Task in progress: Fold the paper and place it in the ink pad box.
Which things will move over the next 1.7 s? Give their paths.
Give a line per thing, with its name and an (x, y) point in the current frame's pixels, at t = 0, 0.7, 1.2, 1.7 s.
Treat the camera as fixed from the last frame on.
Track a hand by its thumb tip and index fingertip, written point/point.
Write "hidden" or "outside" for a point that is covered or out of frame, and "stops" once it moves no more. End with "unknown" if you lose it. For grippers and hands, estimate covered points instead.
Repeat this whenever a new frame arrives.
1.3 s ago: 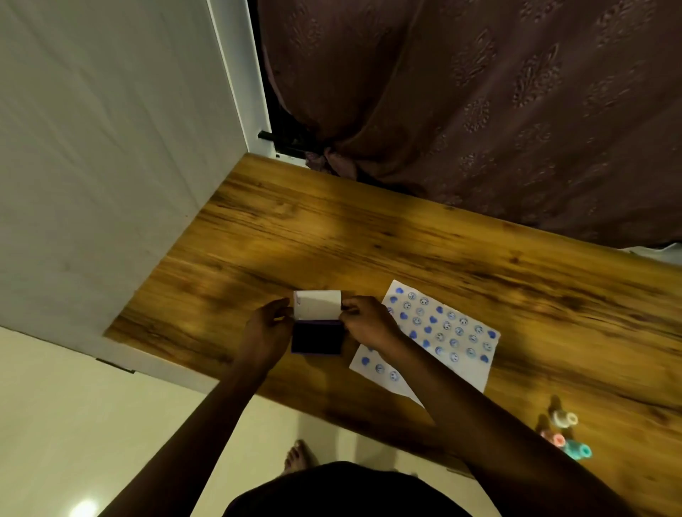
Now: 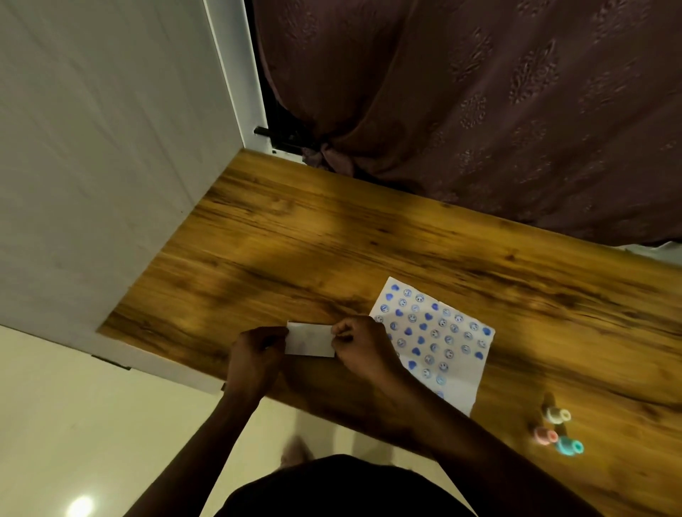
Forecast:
ink pad box with white lid: (310, 340) (343, 324) (473, 334) (552, 369)
left hand: (277, 336)/(284, 326) (317, 333)/(316, 315) (442, 331)/(441, 310) (522, 367)/(519, 344)
right hand: (336, 337)/(332, 330) (373, 329)/(364, 316) (503, 341)/(500, 329) (586, 384)/(582, 370)

